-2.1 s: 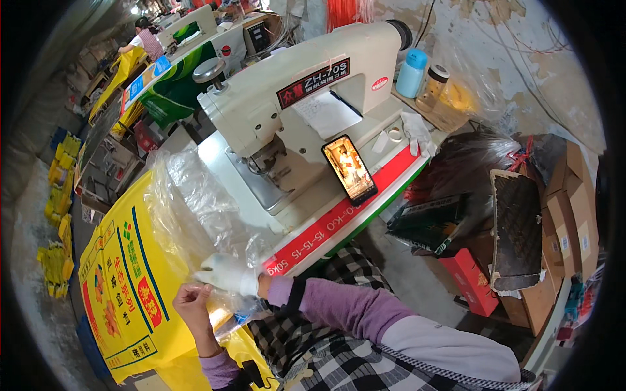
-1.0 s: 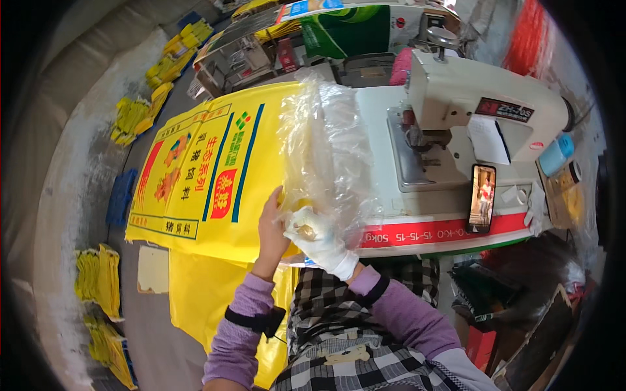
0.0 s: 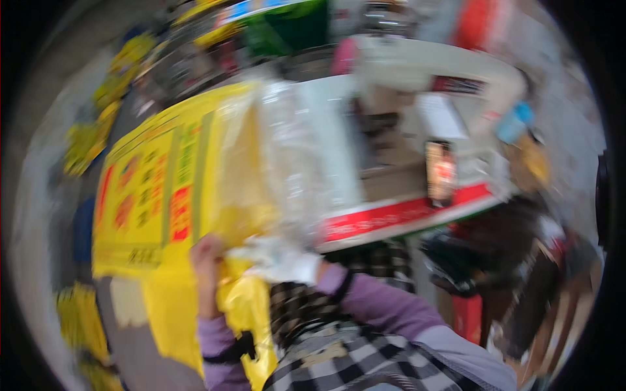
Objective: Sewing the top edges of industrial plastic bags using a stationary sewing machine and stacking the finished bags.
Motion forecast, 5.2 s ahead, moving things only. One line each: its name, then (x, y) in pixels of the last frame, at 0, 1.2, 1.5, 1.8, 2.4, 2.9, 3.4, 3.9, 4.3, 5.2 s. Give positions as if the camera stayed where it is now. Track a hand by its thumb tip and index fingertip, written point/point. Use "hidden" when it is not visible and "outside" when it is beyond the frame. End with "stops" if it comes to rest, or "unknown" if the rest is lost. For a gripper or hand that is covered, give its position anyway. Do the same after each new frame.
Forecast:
yellow printed woven bag with clear liner: (176, 191) (180, 223) (172, 233) (168, 235) (171, 237) (187, 222) (277, 201) (289, 199) (279, 186) (256, 132)
left hand: (209, 238)/(215, 249) (162, 372)/(177, 369) (164, 368)/(174, 356) (162, 358)/(163, 354) (196, 387)/(194, 370) (162, 139)/(168, 131) (324, 120)/(334, 119) (335, 123)/(342, 119) (294, 220)/(295, 204) (257, 241)/(262, 230)
right hand: (250, 275)/(234, 254) (277, 175)/(285, 152) (304, 169)/(335, 137) (284, 184)/(273, 173) (256, 177)/(231, 165) (290, 262)/(276, 231) (408, 284)/(410, 268) (391, 292)/(389, 275) (389, 294)/(389, 272) (374, 179)/(370, 165)

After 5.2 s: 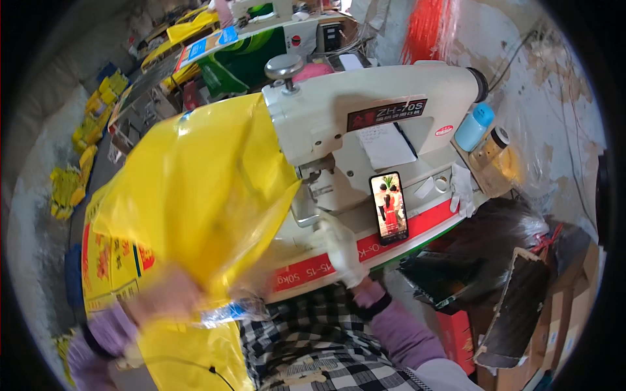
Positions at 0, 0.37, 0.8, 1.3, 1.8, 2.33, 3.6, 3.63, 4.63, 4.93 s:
yellow printed woven bag with clear liner: (196, 195) (211, 238) (220, 239) (219, 238) (227, 242) (218, 189) (223, 241) (223, 241) (228, 256) (227, 250)
left hand: (209, 297)/(213, 286) (279, 345)/(284, 332) (302, 350)/(294, 343) (321, 335)/(314, 332) (322, 357)/(330, 350) (258, 225)/(246, 226) (280, 298)/(271, 291) (284, 301)/(275, 295) (312, 349)/(316, 337) (316, 345)/(302, 327)
right hand: (320, 224)/(317, 208) (298, 271)/(298, 254) (319, 259)/(318, 242) (325, 344)/(317, 340) (320, 280)/(329, 256) (318, 249)/(317, 218) (313, 314)/(310, 306) (312, 314)/(309, 306) (327, 321)/(327, 306) (322, 316)/(327, 281)

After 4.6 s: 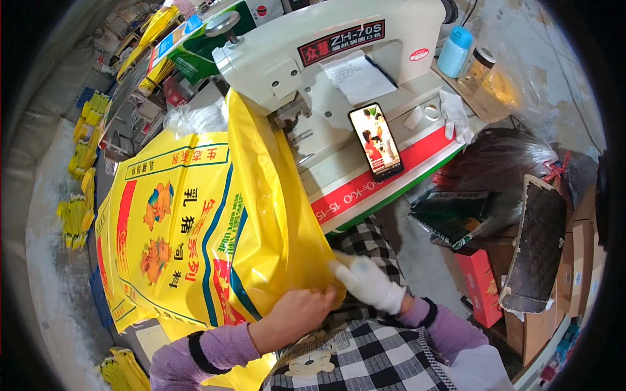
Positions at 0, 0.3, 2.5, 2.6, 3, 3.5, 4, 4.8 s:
yellow printed woven bag with clear liner: (220, 225) (217, 218) (160, 231) (156, 234) (148, 242) (168, 238) (172, 238) (176, 256)
left hand: (321, 307)/(323, 293) (321, 302)/(305, 284) (83, 265)/(82, 256) (145, 269)/(139, 242) (241, 189)/(227, 173) (270, 218)/(259, 186) (262, 219)/(268, 213) (286, 175)/(277, 175)
right hand: (331, 274)/(329, 259) (327, 270)/(324, 232) (294, 326)/(280, 318) (299, 325)/(287, 319) (311, 318)/(324, 306) (273, 212)/(278, 202) (291, 227)/(292, 225) (330, 310)/(326, 303)

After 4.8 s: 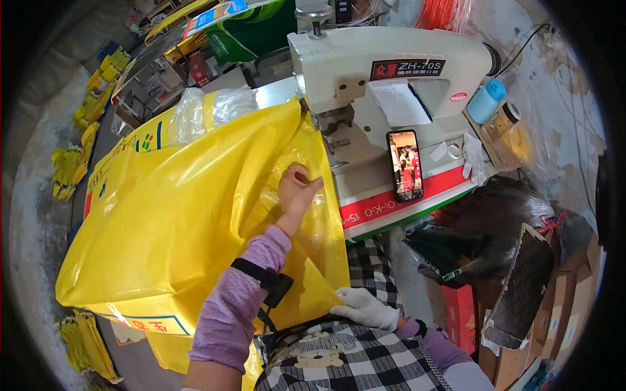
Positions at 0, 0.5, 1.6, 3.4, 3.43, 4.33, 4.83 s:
yellow printed woven bag with clear liner: (196, 225) (221, 181) (160, 268) (177, 324) stops
yellow printed woven bag with clear liner: (137, 147) (137, 147) (137, 147) (163, 185) (163, 182) (200, 184) (176, 202)
left hand: (317, 174)/(308, 171) (196, 294)/(170, 267) (217, 314)/(229, 306) (223, 242)/(215, 218) (237, 227)/(227, 198) (254, 231)/(247, 229) (224, 241)/(221, 240)
right hand: (333, 314)/(329, 307) (329, 251)/(332, 243) (234, 219)/(230, 206) outside unknown

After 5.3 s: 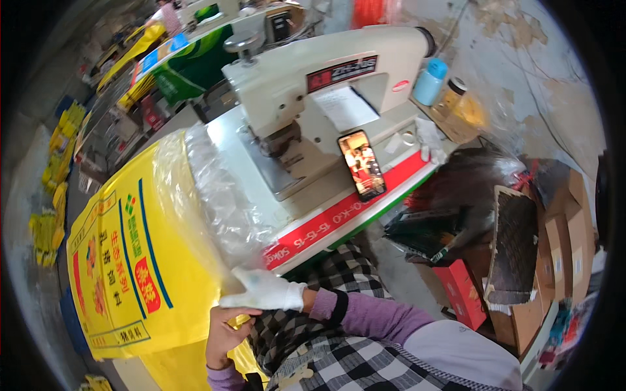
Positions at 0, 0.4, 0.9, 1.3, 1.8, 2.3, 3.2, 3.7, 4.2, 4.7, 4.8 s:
yellow printed woven bag with clear liner: (142, 259) (122, 265) (137, 257) (143, 260) (141, 255) (145, 252) (139, 291) (137, 301) (143, 298) (218, 241) (231, 228)
left hand: (254, 325)/(255, 317) (226, 275)/(230, 278) (240, 275)/(229, 281) (198, 279)/(199, 278) (219, 281)/(205, 265) (197, 291)/(205, 303) outside outside outside (177, 159)/(183, 154) (242, 150)/(253, 142)
right hand: (226, 300)/(242, 282) (240, 290)/(251, 287) (235, 288)/(247, 270) (267, 241)/(273, 228) (218, 303)/(222, 294) (227, 319)/(215, 307) (232, 197)/(255, 159) (219, 208)/(217, 203) (186, 258)/(156, 260) (343, 266)/(330, 250) (379, 280)/(372, 264)

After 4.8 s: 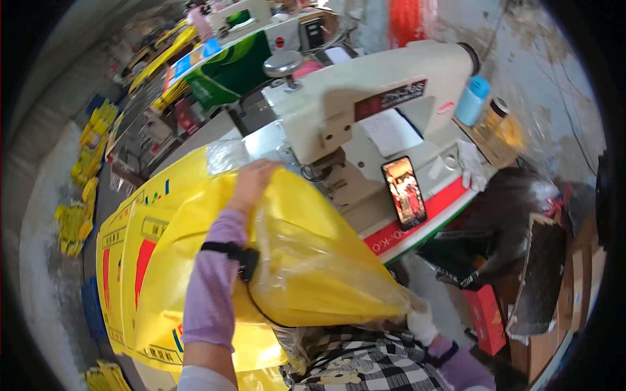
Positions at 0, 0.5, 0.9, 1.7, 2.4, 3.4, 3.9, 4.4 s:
yellow printed woven bag with clear liner: (259, 259) (264, 256) (246, 234) (222, 255) (239, 255) (248, 257) (251, 259) (229, 218)
left hand: (269, 173)/(280, 164) (280, 180)/(292, 176) (321, 292)/(336, 273) (302, 357)/(312, 351) (337, 353)/(334, 338) (351, 338)/(352, 331) (353, 353)/(353, 342) (280, 311)/(278, 307)
right hand: (403, 304)/(397, 288) (401, 320)/(396, 305) (376, 317)/(363, 300) (302, 291)/(296, 281) (314, 290)/(315, 265) (363, 336)/(353, 312) (362, 326)/(360, 294) (331, 250)/(330, 215)

